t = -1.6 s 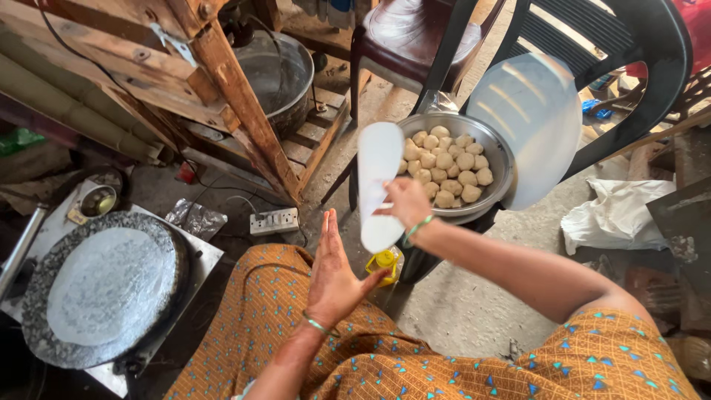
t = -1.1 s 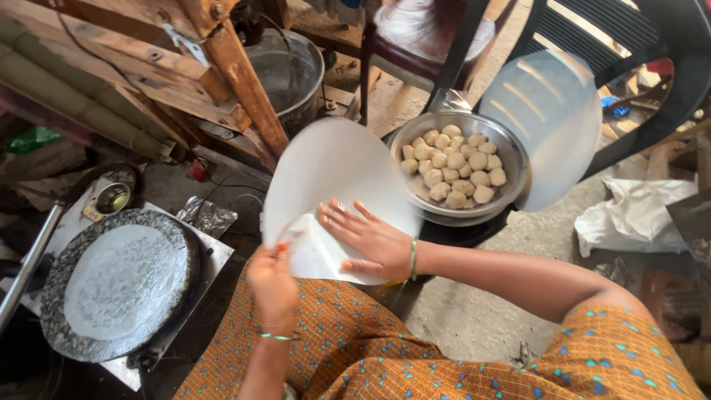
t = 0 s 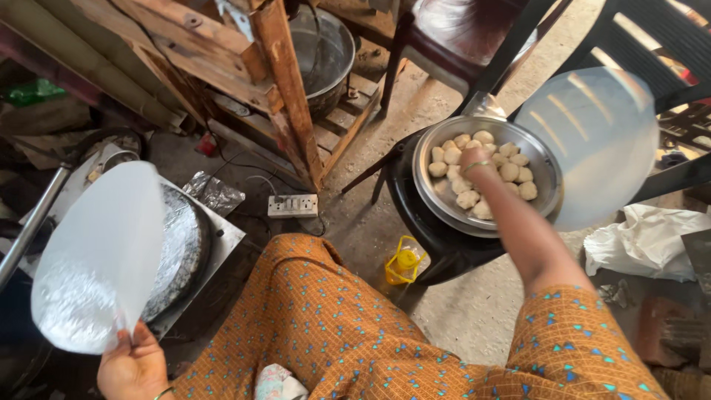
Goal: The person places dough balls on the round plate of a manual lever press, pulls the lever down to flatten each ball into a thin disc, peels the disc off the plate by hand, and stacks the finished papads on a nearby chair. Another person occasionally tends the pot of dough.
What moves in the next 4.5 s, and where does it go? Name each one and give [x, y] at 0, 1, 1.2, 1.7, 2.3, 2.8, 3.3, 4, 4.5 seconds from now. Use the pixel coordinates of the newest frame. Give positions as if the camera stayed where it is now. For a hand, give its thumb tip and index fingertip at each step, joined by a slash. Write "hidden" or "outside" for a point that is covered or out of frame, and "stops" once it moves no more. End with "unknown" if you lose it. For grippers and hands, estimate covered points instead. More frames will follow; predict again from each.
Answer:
round translucent plastic sheet: [100, 256] [65, 318] [63, 309] [84, 297] [68, 307] [75, 302] [68, 304] [65, 308] [111, 244]
piece of dough: [472, 148] hidden hidden [138, 252] [123, 248] [131, 248] [130, 252] stops
left hand: [116, 329]/[115, 311] [102, 349]/[88, 347] [103, 346]/[93, 341] [116, 335]/[110, 327] [111, 340]/[102, 334] [111, 338]/[104, 330] [106, 338]/[99, 331] [99, 341]/[89, 336] [147, 305]/[127, 271]
right hand: [455, 161]/[466, 156] [162, 253]/[154, 227] [141, 277]/[132, 239] [143, 253]/[148, 232] [137, 261]/[117, 236] [155, 258]/[147, 231] [128, 251]/[125, 231] [187, 224]/[187, 232] [197, 242]/[210, 249]

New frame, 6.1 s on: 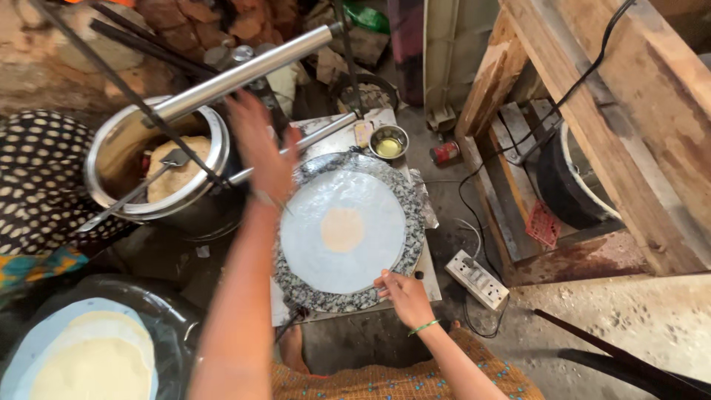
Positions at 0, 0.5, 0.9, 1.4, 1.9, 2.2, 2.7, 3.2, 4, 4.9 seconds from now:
steel roller lever frame: [242, 74] [278, 130] [303, 169] [330, 212] [335, 215] [332, 217] [332, 215] stops
right hand: [387, 272]/[379, 285] [396, 267]/[386, 280] [420, 251]/[408, 260] [562, 235]/[549, 233] [636, 355]/[658, 357] [627, 354]/[636, 350] [563, 315]/[569, 313] [550, 312]/[554, 308] [562, 321]/[562, 316] [547, 326]/[552, 322]

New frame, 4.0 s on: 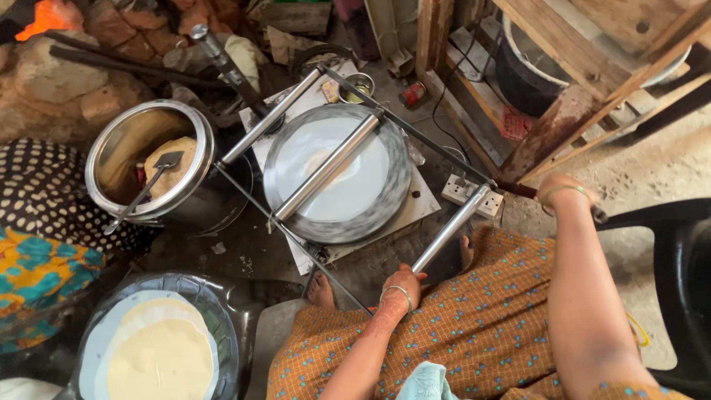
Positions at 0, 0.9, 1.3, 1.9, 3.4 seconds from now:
left hand: [412, 280]/[410, 275] [415, 275]/[407, 273] [419, 274]/[403, 274] [415, 275]/[405, 274] [427, 277]/[411, 273]
right hand: [551, 197]/[550, 195] [540, 207]/[544, 204] [537, 205]/[542, 202] [513, 206]/[518, 198] [653, 207]/[655, 207]

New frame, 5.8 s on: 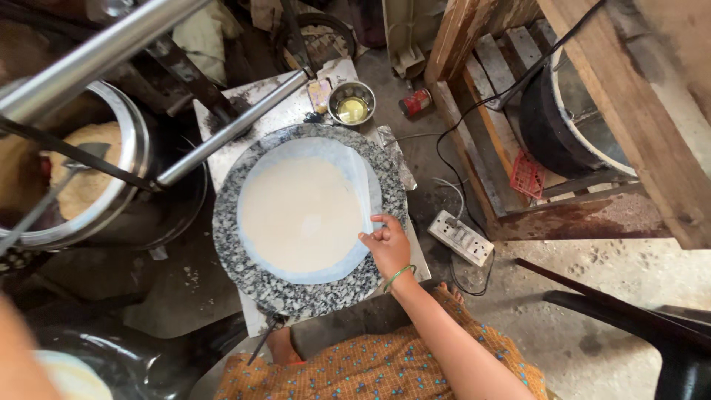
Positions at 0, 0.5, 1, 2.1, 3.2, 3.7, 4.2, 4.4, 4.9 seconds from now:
round translucent plastic sheet: [304, 209] [299, 207] [226, 233] [208, 310] [270, 262] [311, 271] [304, 261] [300, 259] [297, 220]
round translucent plastic sheet: [311, 211] [311, 211] [311, 211] [311, 206] [298, 136] [160, 279] outside outside outside
piece of dough: [302, 213] [302, 213] [302, 213] [305, 208] [302, 136] [155, 263] outside outside outside
right hand: [361, 235]/[373, 219] [355, 239]/[361, 218] [353, 228]/[358, 214] [335, 236]/[339, 222] [363, 132]/[350, 124] [199, 207]/[190, 199] outside outside [404, 212]/[403, 215]

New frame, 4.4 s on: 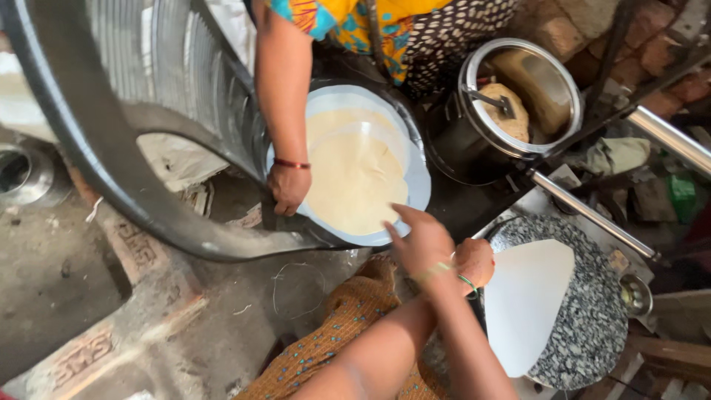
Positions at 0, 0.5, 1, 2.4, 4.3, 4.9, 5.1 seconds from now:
round translucent plastic sheet: [527, 300] [564, 290] [542, 294] [560, 313] stops
left hand: [482, 265]/[483, 266] [484, 269]/[492, 272] [470, 278]/[469, 260] [490, 280]/[492, 260] [504, 301]/[511, 288] [531, 350]/[541, 334] outside
right hand: [387, 226]/[395, 205] [583, 376]/[563, 371] [526, 348]/[520, 356] [546, 306]/[548, 287] outside outside outside

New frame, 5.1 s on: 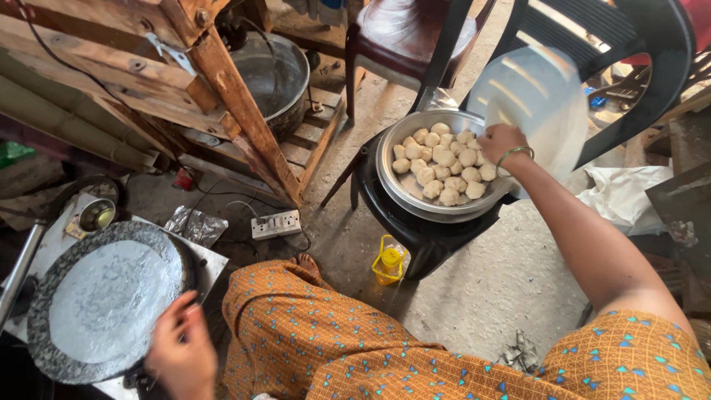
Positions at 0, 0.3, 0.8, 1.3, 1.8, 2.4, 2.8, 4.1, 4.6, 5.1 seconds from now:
round translucent plastic sheet: [535, 120] [413, 169] [317, 181] [319, 206] [153, 247] [43, 348] [49, 381] [68, 363] [61, 366] [58, 368]
piece of dough: hidden hidden hidden hidden [452, 146] [423, 134] [192, 264] [137, 285] [138, 277] [135, 284]
left hand: [195, 305]/[189, 295] [361, 270]/[325, 225] [266, 244]/[270, 226] [276, 259]/[281, 259] [171, 307]/[168, 297] [91, 391]/[89, 379] outside/[92, 398] [107, 385]/[104, 379] [99, 389]/[99, 383] [93, 389]/[90, 383]
right hand: [479, 138]/[484, 139] [423, 126]/[424, 140] [297, 222]/[284, 190] [300, 262]/[275, 197] [432, 165]/[442, 161] [424, 119]/[416, 124] [189, 263]/[188, 266] [139, 287]/[136, 270] [118, 306]/[99, 289] [146, 312]/[142, 288]

